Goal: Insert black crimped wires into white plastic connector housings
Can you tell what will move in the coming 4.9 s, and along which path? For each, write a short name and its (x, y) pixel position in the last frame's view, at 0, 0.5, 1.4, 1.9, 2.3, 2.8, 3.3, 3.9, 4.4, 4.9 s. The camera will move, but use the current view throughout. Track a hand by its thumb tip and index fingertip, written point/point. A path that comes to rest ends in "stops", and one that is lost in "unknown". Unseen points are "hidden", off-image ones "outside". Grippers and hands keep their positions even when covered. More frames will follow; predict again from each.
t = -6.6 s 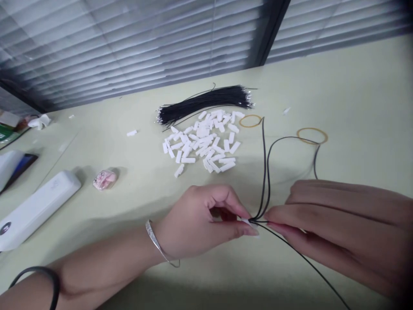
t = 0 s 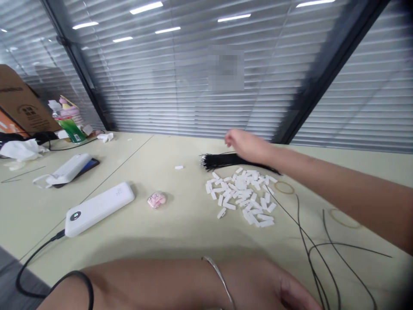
black crimped wire: hidden hidden (384, 294) (376, 295) (375, 299) (376, 296) (373, 298) (369, 299) (366, 306) (369, 298)

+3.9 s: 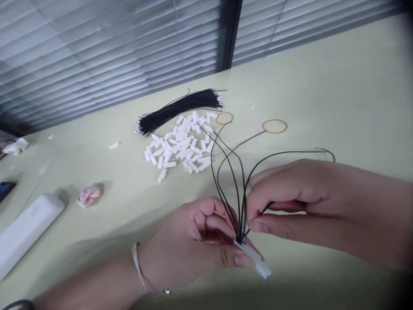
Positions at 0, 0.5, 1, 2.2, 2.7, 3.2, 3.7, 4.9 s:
white connector housing with black wires: (252, 257) (253, 259) (251, 260) (250, 262) (248, 267) (242, 252) (246, 253) (246, 255)
black crimped wire: (271, 204) (269, 212) (273, 202) (268, 214) (269, 211) (270, 207) (271, 204) (261, 214)
left hand: (260, 271)/(233, 236) (276, 277)/(232, 233) (269, 276)/(228, 232) (267, 278)/(229, 231) (256, 285)/(225, 236) (271, 291)/(225, 230) (255, 268)/(228, 231) (269, 279)/(229, 226)
right hand: (245, 218)/(256, 241) (243, 221)/(256, 244) (246, 217)/(268, 234) (246, 221)/(263, 243) unknown

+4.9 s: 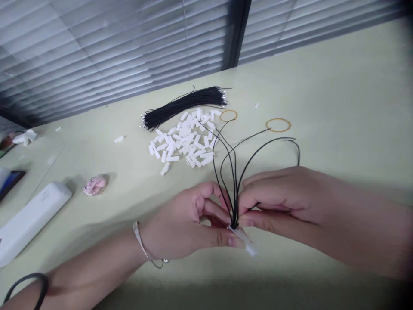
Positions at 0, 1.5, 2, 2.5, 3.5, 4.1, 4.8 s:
white connector housing with black wires: (243, 239) (222, 206) (232, 216) (238, 242) (207, 186) (208, 184) (207, 182)
black crimped wire: (259, 204) (277, 192) (272, 187) hidden hidden hidden hidden
left hand: (262, 260)/(228, 215) (223, 207)/(227, 204) (241, 227)/(228, 210) (241, 264)/(238, 201) (217, 174)/(212, 193) (215, 179)/(215, 191) (219, 180)/(212, 193)

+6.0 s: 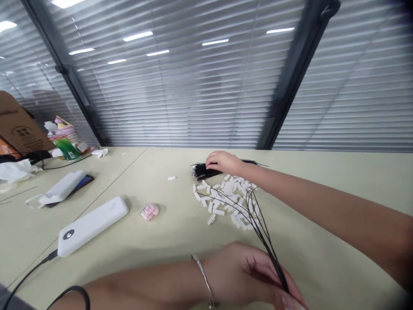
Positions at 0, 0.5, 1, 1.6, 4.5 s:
white connector housing with black wires: (287, 297) outside (299, 301) (298, 303) (289, 298)
black crimped wire: hidden hidden hidden (325, 246) outside
left hand: outside/(294, 305) outside/(295, 307) (296, 302)/(289, 292) (294, 305)/(290, 305) (291, 303)/(284, 299)

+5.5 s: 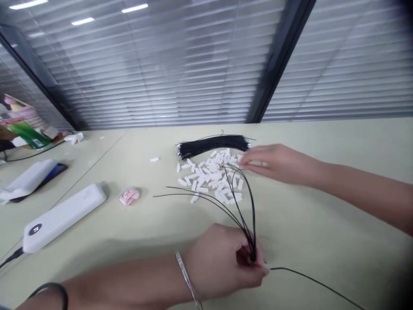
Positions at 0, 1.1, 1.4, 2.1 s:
white connector housing with black wires: (262, 267) (261, 264) (262, 263) (257, 242)
black crimped wire: (316, 282) (317, 281) (355, 308) (360, 278)
small bunch of black crimped wires: hidden (264, 118) (289, 167) (269, 181)
left hand: (267, 277)/(257, 274) (272, 284)/(254, 267) (270, 277)/(258, 269) (265, 251)/(243, 244)
right hand: (239, 167)/(238, 171) (257, 123)/(259, 119) (284, 166)/(290, 168) (280, 180)/(277, 176)

